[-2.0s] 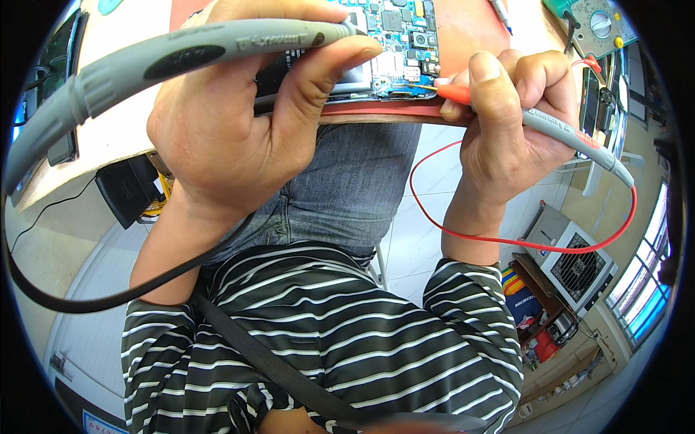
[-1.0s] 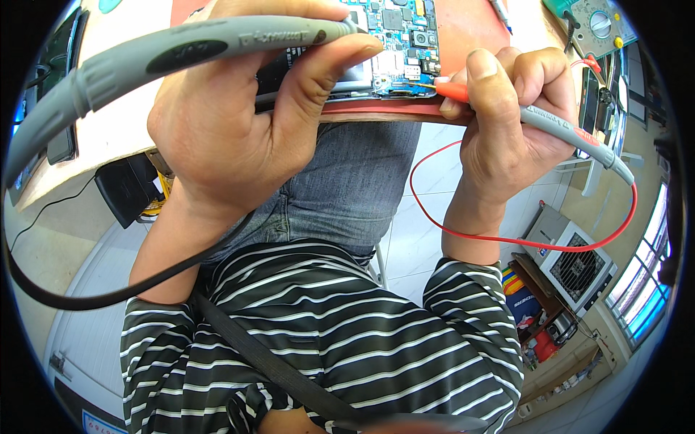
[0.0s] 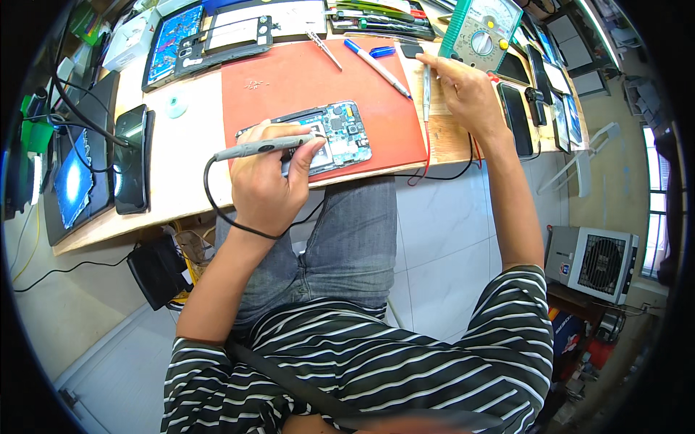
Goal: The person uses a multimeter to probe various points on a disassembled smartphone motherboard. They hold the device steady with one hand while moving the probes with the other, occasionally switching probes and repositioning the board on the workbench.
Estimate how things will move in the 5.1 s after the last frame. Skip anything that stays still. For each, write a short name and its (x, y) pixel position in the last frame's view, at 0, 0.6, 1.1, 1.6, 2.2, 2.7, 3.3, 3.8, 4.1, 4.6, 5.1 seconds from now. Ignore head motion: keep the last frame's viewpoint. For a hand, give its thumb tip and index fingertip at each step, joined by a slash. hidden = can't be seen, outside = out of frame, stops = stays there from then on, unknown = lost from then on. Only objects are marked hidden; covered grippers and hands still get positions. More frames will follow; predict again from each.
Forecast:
grey multimeter probe with black tip and lead: (267, 145) (266, 139) (253, 154) (246, 167) (186, 186) (295, 233) (278, 309) (347, 280) (344, 276) stops
silver twin-tip marker pen: (378, 68) (379, 68) (494, 94) (428, 148) (430, 128) (419, 188) (493, 174) (427, 158) (423, 164) stops
blue marker cap: (352, 47) (353, 48) (501, 93) (396, 146) (402, 84) (361, 208) (317, 249) (358, 218) (353, 213) (347, 208) (344, 207)
left hand: (320, 144)/(306, 135) (317, 139)/(303, 130) (320, 147)/(306, 134) (310, 152)/(299, 132) (239, 174)/(244, 163) (350, 220)/(347, 192) (343, 263)/(323, 253) (374, 238)/(335, 229) (372, 230)/(334, 227) (369, 226)/(334, 222) (368, 226)/(333, 223)
right hand: (443, 70)/(425, 50) (366, 63)/(397, 64) (527, 87)/(499, 77) (415, 137)/(419, 124) (414, 132)/(408, 107) (437, 183)/(412, 179) (501, 160)/(476, 160) (394, 141)/(412, 148) (387, 143)/(408, 151) (383, 144)/(402, 152) (379, 145)/(400, 152)

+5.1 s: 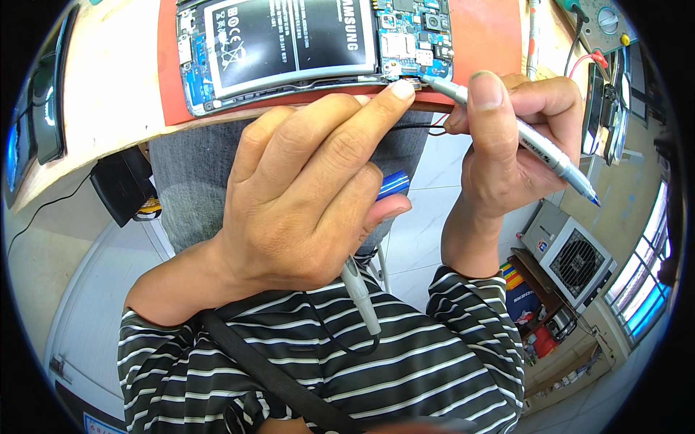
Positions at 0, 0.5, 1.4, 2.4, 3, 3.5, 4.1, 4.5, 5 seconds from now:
grey multimeter probe with black tip and lead: (354, 282) (353, 283) (353, 284) (351, 282) (351, 282) (351, 282) (353, 282) (352, 281) (341, 277)
silver twin-tip marker pen: (519, 128) (517, 127) (518, 128) (535, 104) (530, 107) (528, 105) (528, 105) (530, 105) (568, 147)
right hand: (480, 73)/(508, 101) (477, 71)/(506, 98) (475, 71)/(503, 98) (491, 38)/(511, 81) (483, 44)/(507, 88) (484, 40)/(504, 86) (480, 41)/(505, 86) (483, 40)/(507, 86) (559, 108)/(561, 123)

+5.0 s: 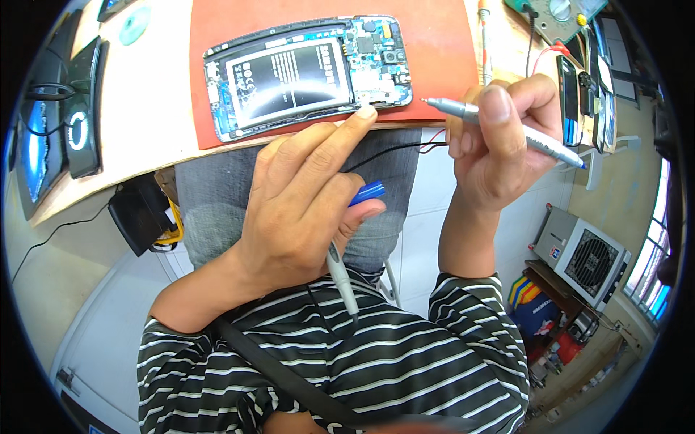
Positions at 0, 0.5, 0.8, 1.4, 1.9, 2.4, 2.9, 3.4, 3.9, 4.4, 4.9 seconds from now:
grey multimeter probe with black tip and lead: (338, 269) (290, 270) (286, 274) (162, 306) (185, 272) outside outside (510, 5) outside outside (183, 61)
grey multimeter probe with red tip and lead: (485, 46) (485, 46) (485, 46) (485, 46) (485, 46) (485, 46) (485, 46) (485, 46) (485, 46) (485, 46) (544, 77)
silver twin-tip marker pen: (510, 128) (471, 231) (441, 236) (514, 40) (509, 45) (511, 12) (509, 8) (530, 56) (550, 81) (508, 30) (505, 26)
blue marker cap: (368, 192) (352, 218) (346, 240) (511, 70) (510, 70) (536, 38) (539, 35) (558, 78) (577, 151) hidden hidden
blue marker cap with clip: hidden hidden outside outside outside outside outside (492, 12) (506, 10) outside (499, 1)
left hand: (383, 209)/(343, 189) (368, 238)/(373, 204) (356, 248)/(360, 222) (183, 297)/(236, 220) (243, 258)/(230, 236) outside outside (484, 3)/outside (538, 35)/outside unknown
right hand: (489, 97)/(504, 111) (473, 223)/(460, 209) (406, 236)/(411, 227) (493, 12)/(526, 54) (506, 30)/(516, 44) (524, 26)/(526, 20) (526, 26)/(526, 19) (554, 69)/(532, 76) (575, 106)/(548, 97) (522, 30)/(534, 26) (549, 91)/(552, 50)

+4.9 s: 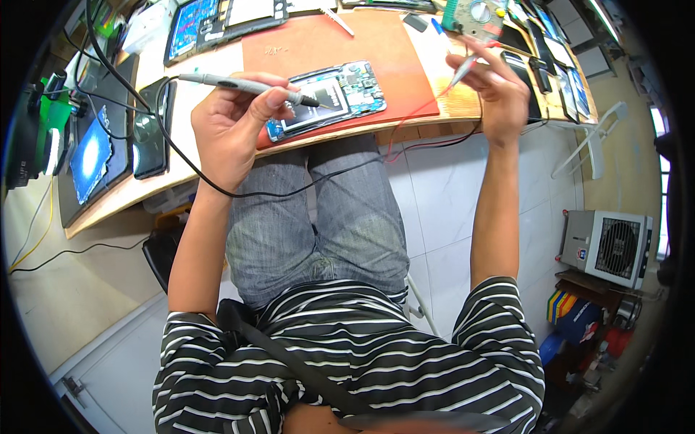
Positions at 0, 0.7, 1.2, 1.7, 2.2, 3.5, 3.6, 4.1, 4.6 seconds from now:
grey multimeter probe with black tip and lead: (250, 87) (268, 111) (269, 114) (264, 120) (260, 97) stops
grey multimeter probe with red tip and lead: (467, 65) (439, 72) (424, 69) (425, 88) (427, 97) stops
left hand: (279, 92)/(281, 81) (313, 119)/(308, 97) (320, 120)/(313, 97) (309, 120)/(301, 98) (306, 99)/(298, 79) stops
right hand: (476, 73)/(467, 44) (420, 66)/(442, 65) (418, 55)/(407, 57) (401, 71)/(421, 86) (394, 78)/(414, 94) stops

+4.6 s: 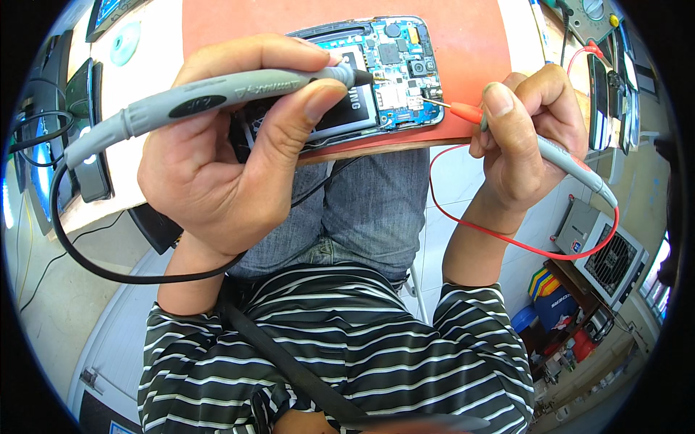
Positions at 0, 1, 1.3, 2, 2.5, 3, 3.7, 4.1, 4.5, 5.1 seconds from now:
grey multimeter probe with black tip and lead: (217, 94) (220, 99) (220, 97) (220, 98) (219, 97) (219, 96) (219, 96) (219, 95) (218, 96) (241, 110)
grey multimeter probe with red tip and lead: (540, 145) (539, 147) (537, 148) (535, 148) (534, 148) (532, 147) (530, 147) (531, 147) (532, 147) (530, 157)
left hand: (317, 97)/(301, 49) (324, 97)/(308, 50) (324, 100)/(308, 53) (322, 102)/(306, 55) (322, 101)/(309, 51) (324, 103)/(308, 49) (321, 103)/(307, 52) (324, 103)/(308, 50) (324, 103)/(308, 50) (327, 100)/(311, 65)

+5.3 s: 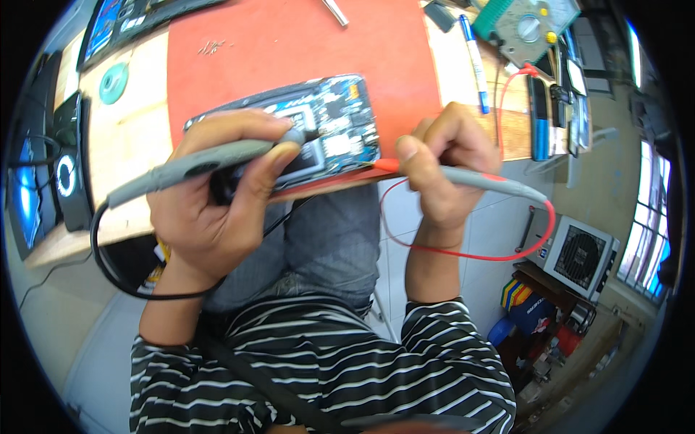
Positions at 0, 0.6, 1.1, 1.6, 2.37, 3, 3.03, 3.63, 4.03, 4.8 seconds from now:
grey multimeter probe with black tip and lead: (206, 161) (205, 156) (203, 152) (202, 161) (214, 154) (209, 152) (211, 149) (210, 142) (208, 140) (214, 157)
grey multimeter probe with red tip and lead: (458, 176) (459, 174) (458, 173) (471, 177) (543, 60) (553, 146) (540, 145) (458, 185) stops
right hand: (401, 140)/(429, 161) (406, 136)/(430, 158) (406, 134)/(432, 155) (429, 136)/(444, 151) (524, 32)/(539, 38) (574, 131)/(545, 90) (557, 130)/(533, 98) (407, 144)/(436, 164) (404, 142)/(435, 163) (393, 148)/(426, 169)

